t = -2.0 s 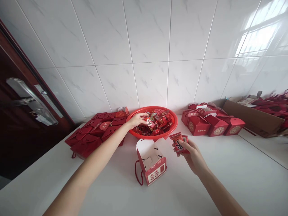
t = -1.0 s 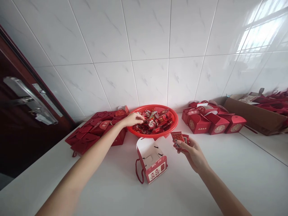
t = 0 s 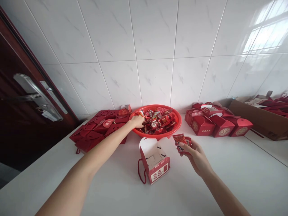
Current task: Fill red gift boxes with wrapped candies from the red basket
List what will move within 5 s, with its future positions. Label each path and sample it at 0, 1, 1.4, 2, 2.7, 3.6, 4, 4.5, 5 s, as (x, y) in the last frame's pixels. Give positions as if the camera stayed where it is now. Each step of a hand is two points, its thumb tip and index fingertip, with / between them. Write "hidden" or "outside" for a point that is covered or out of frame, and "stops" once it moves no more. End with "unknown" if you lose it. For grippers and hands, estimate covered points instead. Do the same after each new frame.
bunch of red candy packets: (182, 143) (182, 143) (182, 143) (183, 143) (183, 143) (187, 141) (187, 142) (187, 140) (185, 143)
small orange-red wrapped candy: hidden hidden hidden hidden (149, 120) (154, 117) (168, 135) (159, 139) (156, 162)
left hand: (143, 128)/(141, 127) (140, 121)/(144, 117) (147, 118)/(152, 117) (150, 121)/(152, 120) (147, 126)/(151, 119) (158, 121)/(157, 116) (170, 139)/(173, 132) (163, 137)/(164, 132) (168, 139)/(169, 134)
right hand: (179, 142)/(178, 139) (180, 141)/(178, 138) (180, 141)/(177, 139) (180, 141)/(178, 140) (181, 141)/(178, 139) (185, 139)/(180, 139) (186, 142)/(179, 137) (186, 141)/(181, 138) (183, 145)/(180, 142)

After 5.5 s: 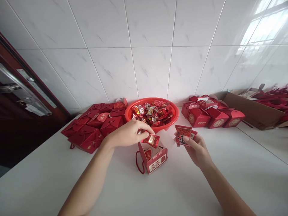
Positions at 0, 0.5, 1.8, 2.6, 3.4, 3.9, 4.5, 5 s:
bunch of red candy packets: (184, 135) (181, 138) (172, 137) (152, 155) (152, 155) (152, 155) hidden hidden
left hand: (149, 134)/(155, 135) (168, 137)/(170, 130) (161, 133)/(165, 130) (137, 146)/(150, 134) (144, 143)/(150, 137) unknown
right hand: (183, 136)/(179, 134) (179, 138)/(177, 138) (176, 134)/(174, 132) (166, 131)/(169, 128) (166, 136)/(166, 136) (170, 152)/(164, 135) (165, 155)/(158, 141) (161, 150)/(159, 138)

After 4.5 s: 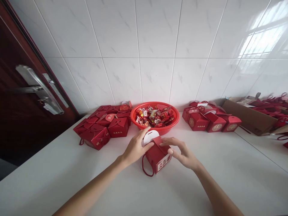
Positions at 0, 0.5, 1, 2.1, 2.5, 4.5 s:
red gift box with white label: (158, 155) (158, 155) (157, 159) (157, 155) (157, 157) (241, 133)
left hand: (152, 142)/(152, 127) (155, 144)/(158, 141) (155, 153)/(159, 148) (155, 147)/(154, 138) (153, 132)/(157, 125) (136, 135)/(137, 138)
right hand: (167, 150)/(161, 139) (163, 147)/(162, 137) (166, 145)/(163, 144) (167, 143)/(163, 134) (164, 135)/(163, 131) (249, 127)/(264, 125)

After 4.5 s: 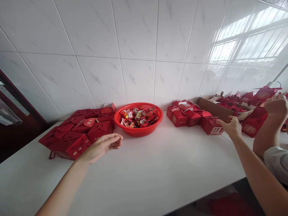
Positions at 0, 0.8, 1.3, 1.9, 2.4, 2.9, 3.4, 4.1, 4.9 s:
red gift box with round gold emblem: (71, 147) (71, 147) (72, 146) (81, 147) (142, 147) (148, 146) (149, 154) (154, 156) (150, 150)
left hand: (121, 138)/(122, 141) (108, 135)/(108, 135) (68, 133)/(60, 135) (77, 140)/(75, 133) (140, 138)/(140, 130) (143, 145)/(137, 143) (143, 141)/(142, 150) (148, 159)/(146, 155) (149, 153)/(152, 150)
right hand: (217, 119)/(226, 117) (207, 123)/(212, 119) (167, 136)/(167, 133) (162, 141)/(161, 139) (154, 135)/(151, 132) (152, 140)/(153, 133) (159, 133)/(157, 133) (157, 137)/(159, 141) (148, 154)/(152, 141)

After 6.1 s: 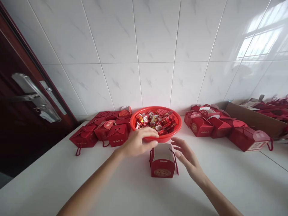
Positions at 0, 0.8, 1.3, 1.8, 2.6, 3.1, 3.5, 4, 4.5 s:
dark red candy packet with white label: hidden (149, 114) (183, 142) (183, 146) (181, 147) (182, 147) (182, 145) (186, 142) hidden
red and gold patterned candy packet: hidden hidden hidden hidden hidden hidden (155, 124) (176, 135) (187, 142)
left hand: (156, 141)/(159, 138) (150, 116)/(151, 113) (183, 140)/(189, 138) (139, 124)/(139, 125) (148, 125)/(144, 127) (148, 133)/(147, 132) (155, 125)/(156, 121) (177, 133)/(179, 128) (166, 120)/(167, 119)
right hand: (175, 150)/(171, 140) (175, 148)/(174, 141) (182, 145)/(180, 135) (181, 145)/(177, 149) (179, 146)/(176, 150) (179, 146)/(176, 150) (179, 145)/(176, 148) (182, 144)/(178, 142) (186, 142)/(182, 141)

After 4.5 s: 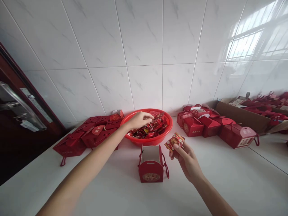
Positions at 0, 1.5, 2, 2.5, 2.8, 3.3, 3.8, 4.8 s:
red and gold patterned candy packet: (175, 143) (171, 147) (170, 148) (170, 148) (170, 148) (170, 148) (171, 147) (175, 145)
small red wrapped candy: hidden hidden hidden hidden hidden hidden (158, 121) (172, 137)
left hand: (155, 122)/(157, 121) (142, 124)/(140, 125) (143, 119)/(137, 124) (143, 128)/(142, 126) (157, 125)/(159, 122) (157, 127)/(159, 124) (155, 123)/(156, 125) (172, 139)/(174, 136)
right hand: (174, 143)/(171, 143) (170, 147)/(168, 148) (169, 148)/(166, 147) (169, 148)/(166, 148) (169, 148)/(166, 147) (169, 147)/(167, 147) (170, 147)/(168, 148) (174, 144)/(171, 144)

